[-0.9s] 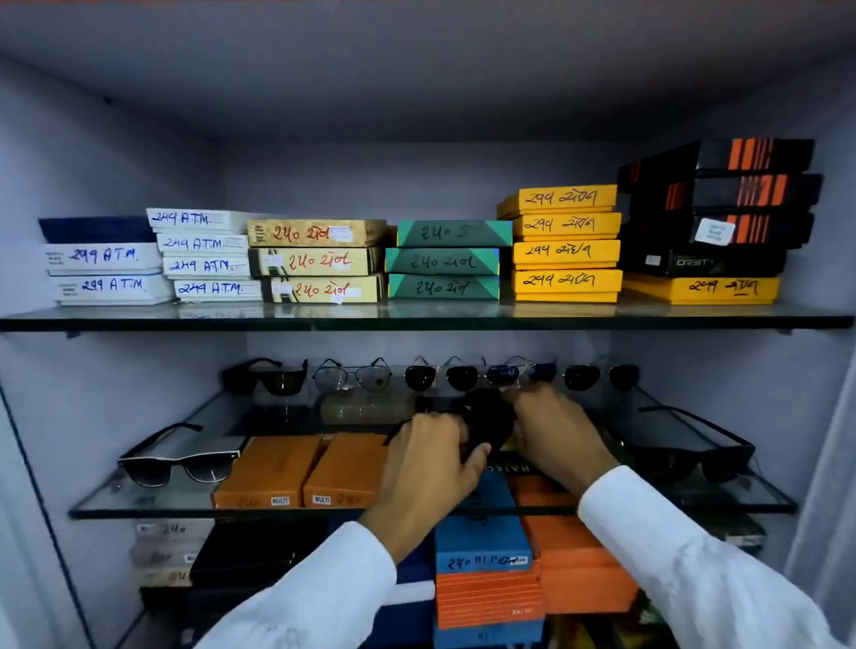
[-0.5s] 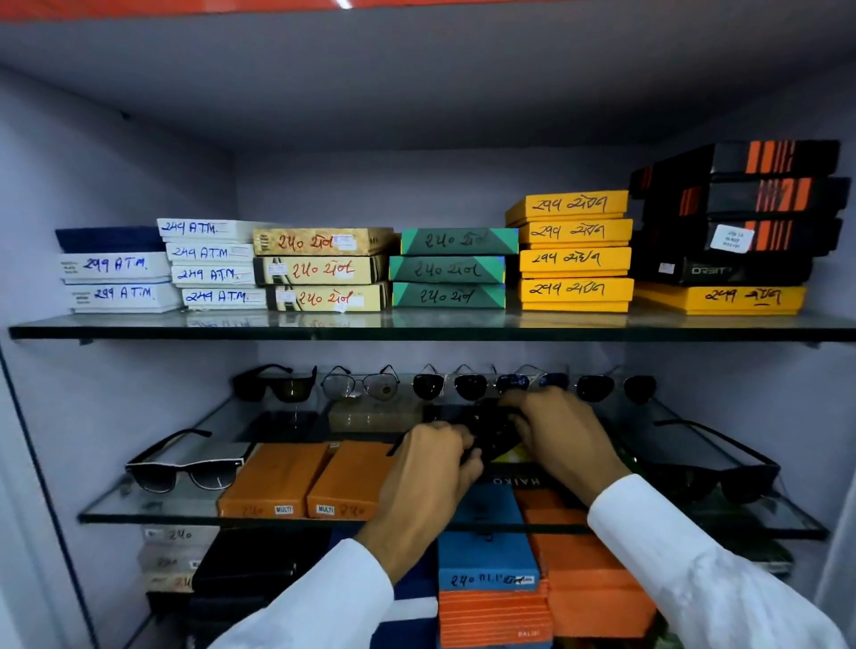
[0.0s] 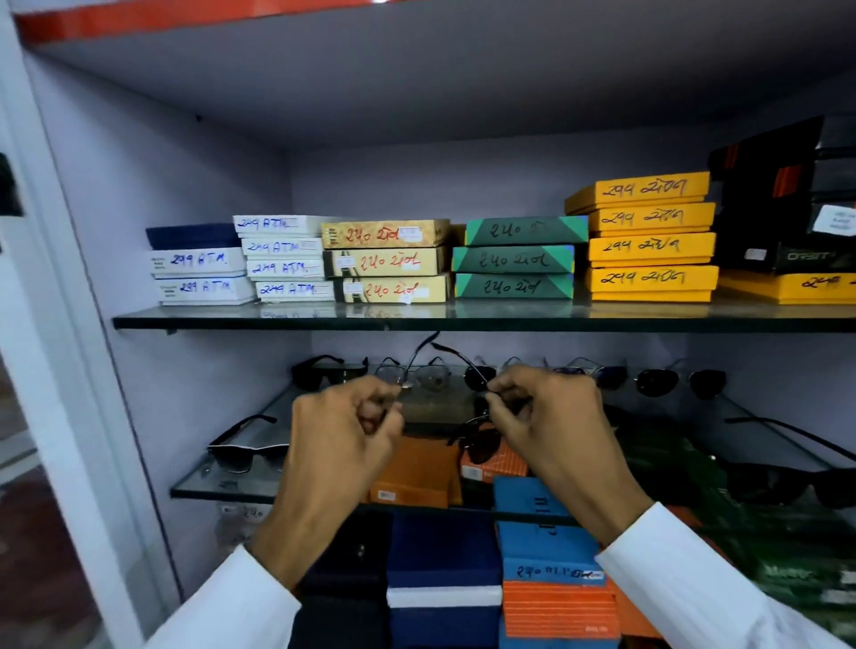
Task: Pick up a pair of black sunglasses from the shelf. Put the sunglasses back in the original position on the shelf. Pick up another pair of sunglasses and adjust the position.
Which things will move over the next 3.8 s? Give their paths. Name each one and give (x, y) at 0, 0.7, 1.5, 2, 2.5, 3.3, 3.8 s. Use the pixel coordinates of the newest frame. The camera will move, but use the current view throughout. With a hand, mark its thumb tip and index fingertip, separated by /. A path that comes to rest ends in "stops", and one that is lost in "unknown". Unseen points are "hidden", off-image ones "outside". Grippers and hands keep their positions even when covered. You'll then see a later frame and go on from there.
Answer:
brown-tinted sunglasses: (441, 431) (373, 455) stops
black sunglasses: hidden hidden (487, 428) (509, 446) (520, 412) (495, 450) (495, 463)
left hand: (396, 407)/(404, 394) (337, 423)/(340, 422) (487, 420)/(465, 425) (494, 430)/(492, 423) (471, 401)/(478, 398) (456, 409)/(454, 413) (456, 423)/(448, 414)
right hand: (492, 394)/(490, 382) (426, 423)/(425, 420) (534, 424)/(504, 406) (528, 422)/(528, 420) (562, 398)/(568, 384) (536, 413)/(541, 407) (548, 440)/(551, 441)

